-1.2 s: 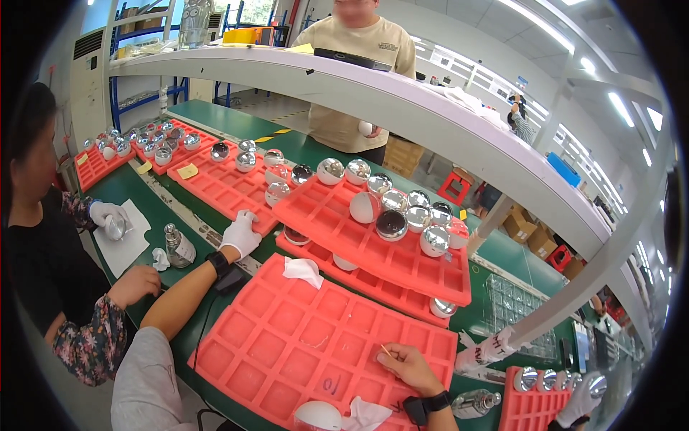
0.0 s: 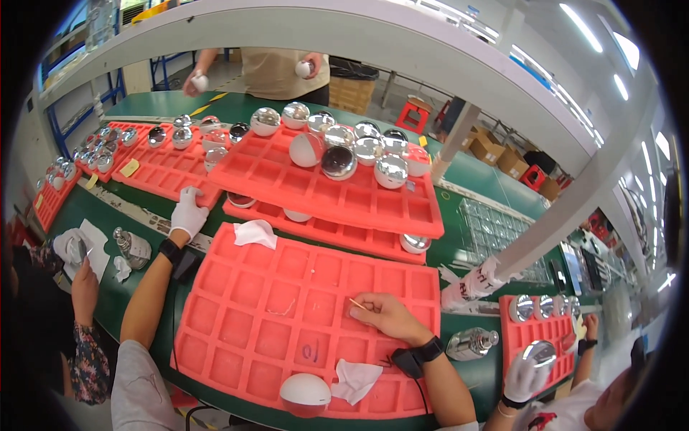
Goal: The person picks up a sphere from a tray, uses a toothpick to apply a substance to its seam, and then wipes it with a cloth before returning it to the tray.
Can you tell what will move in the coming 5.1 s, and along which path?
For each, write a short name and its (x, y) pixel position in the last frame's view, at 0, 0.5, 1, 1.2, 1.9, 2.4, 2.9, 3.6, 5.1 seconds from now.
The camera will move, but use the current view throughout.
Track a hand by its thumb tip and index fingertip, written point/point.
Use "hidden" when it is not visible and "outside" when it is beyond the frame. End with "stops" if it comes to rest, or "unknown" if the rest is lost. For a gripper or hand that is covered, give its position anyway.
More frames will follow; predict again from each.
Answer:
wooden toothpick: (356, 304) (342, 302) (337, 302) (337, 301) (348, 304) (351, 307) (352, 306) (348, 302) (359, 299)
white sphere with mirrored dome: (538, 354) (538, 354) (538, 354) (538, 354) (538, 354) (538, 354) (538, 354) (538, 354) (184, 174)
left hand: (203, 208)/(199, 194) (187, 200)/(186, 187) (184, 200)/(185, 186) (183, 198)/(183, 185) (195, 204)/(193, 190) (199, 209)/(196, 193) (199, 208)/(196, 194) (250, 260)/(257, 237) (200, 176)/(179, 168)
right hand: (351, 311)/(349, 313) (340, 309)/(342, 312) (336, 311)/(340, 316) (335, 311)/(339, 315) (342, 311)/(343, 316) (345, 311)/(345, 318) (346, 311)/(345, 317) (344, 310)/(343, 314) (352, 307)/(349, 311)

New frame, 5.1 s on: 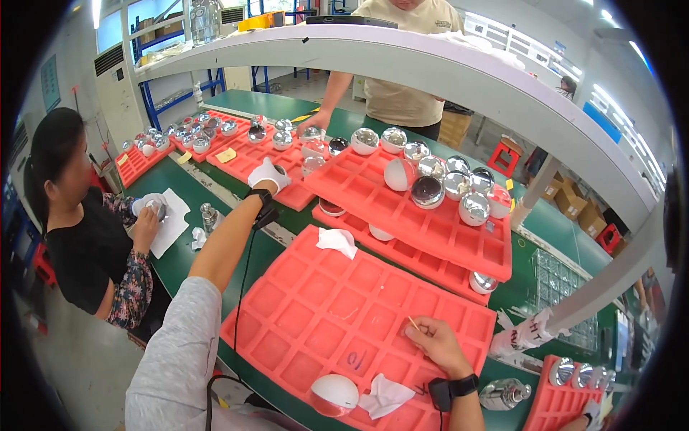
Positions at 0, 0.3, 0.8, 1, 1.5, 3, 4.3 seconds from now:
white sphere with clear reddish dome: (334, 395) (334, 395) (334, 395) (334, 395) (334, 395) (355, 359) (355, 368)
left hand: (291, 178)/(272, 166) (291, 181)/(274, 162) (293, 183)/(268, 165) (293, 187)/(265, 164) (342, 353)/(362, 326) (341, 384)/(379, 360) (350, 384)/(378, 360)
right hand: (405, 329)/(400, 332) (404, 327)/(400, 331) (406, 328)/(400, 330) (405, 327)/(401, 329) (406, 329)/(403, 332) (402, 330)/(402, 333) (375, 376)/(383, 374)

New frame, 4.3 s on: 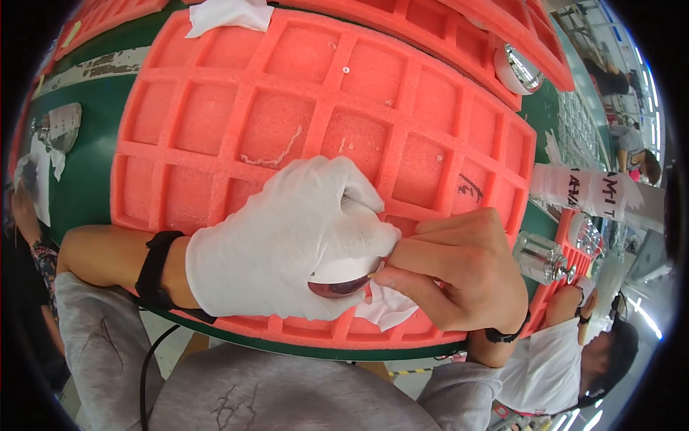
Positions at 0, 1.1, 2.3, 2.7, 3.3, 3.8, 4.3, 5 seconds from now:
wooden toothpick: hidden (372, 272) (464, 223) (479, 242) (374, 278) (368, 280) (363, 283) (369, 284)
left hand: (342, 297)/(383, 245) (338, 293)/(378, 243) (329, 303)/(375, 254) (342, 309)/(392, 250) (350, 294)/(401, 244) (347, 299)/(398, 243) (342, 299)/(397, 244) (349, 288)/(394, 246)
right hand: (385, 277)/(398, 272) (383, 273)/(388, 264) (520, 248)/(517, 238) (493, 264)/(498, 257) (412, 303)/(392, 283) (411, 304)/(391, 281) (400, 321)/(391, 279) (409, 316)/(393, 283)

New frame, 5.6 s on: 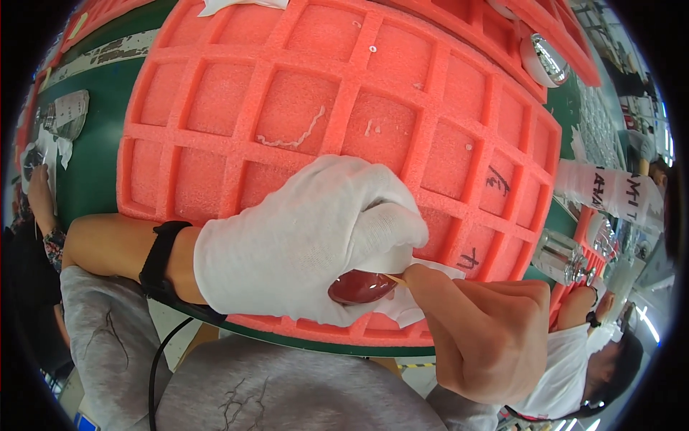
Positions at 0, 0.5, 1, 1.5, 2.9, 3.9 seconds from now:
white sphere with clear reddish dome: (366, 277) (366, 277) (366, 275) (370, 269) (342, 251) hidden
left hand: (369, 279)/(420, 240) (367, 281)/(422, 239) (370, 281)/(418, 243) (370, 280)/(427, 233) (360, 295)/(385, 235) unknown
right hand: (426, 305)/(416, 275) (419, 305)/(408, 278) (427, 305)/(415, 279) (439, 297)/(424, 283) (366, 229)/(363, 205) (354, 230)/(355, 215)

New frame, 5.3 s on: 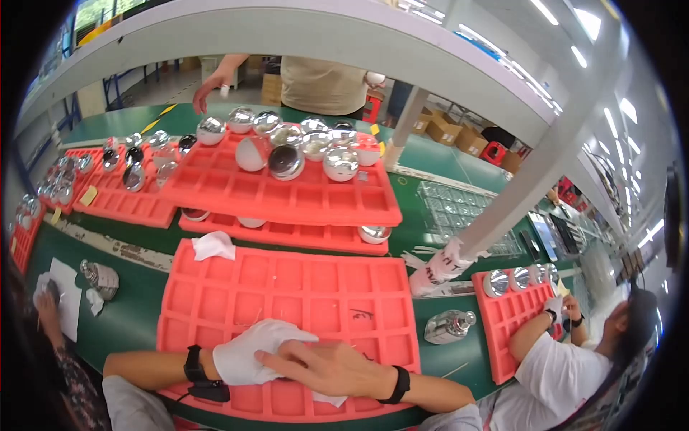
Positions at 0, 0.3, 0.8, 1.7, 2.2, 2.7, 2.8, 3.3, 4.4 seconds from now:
wooden toothpick: hidden hidden (319, 325) (316, 335) (317, 338) (316, 339) (315, 339) (314, 335) (307, 358)
left hand: (299, 368)/(311, 344) (296, 369)/(310, 352) (294, 354)/(311, 347) (285, 349)/(306, 358) (275, 340)/(292, 354) (268, 332)/(272, 350) (266, 331)/(268, 350) (235, 306)/(243, 343) (288, 314)/(321, 303)
right hand: (297, 369)/(260, 348) (308, 356)/(285, 336) (305, 366)/(304, 324) (304, 383)/(301, 333) (305, 381)/(299, 331) (306, 382)/(296, 328) (307, 383)/(296, 329) (311, 382)/(296, 335) (289, 335)/(294, 325)

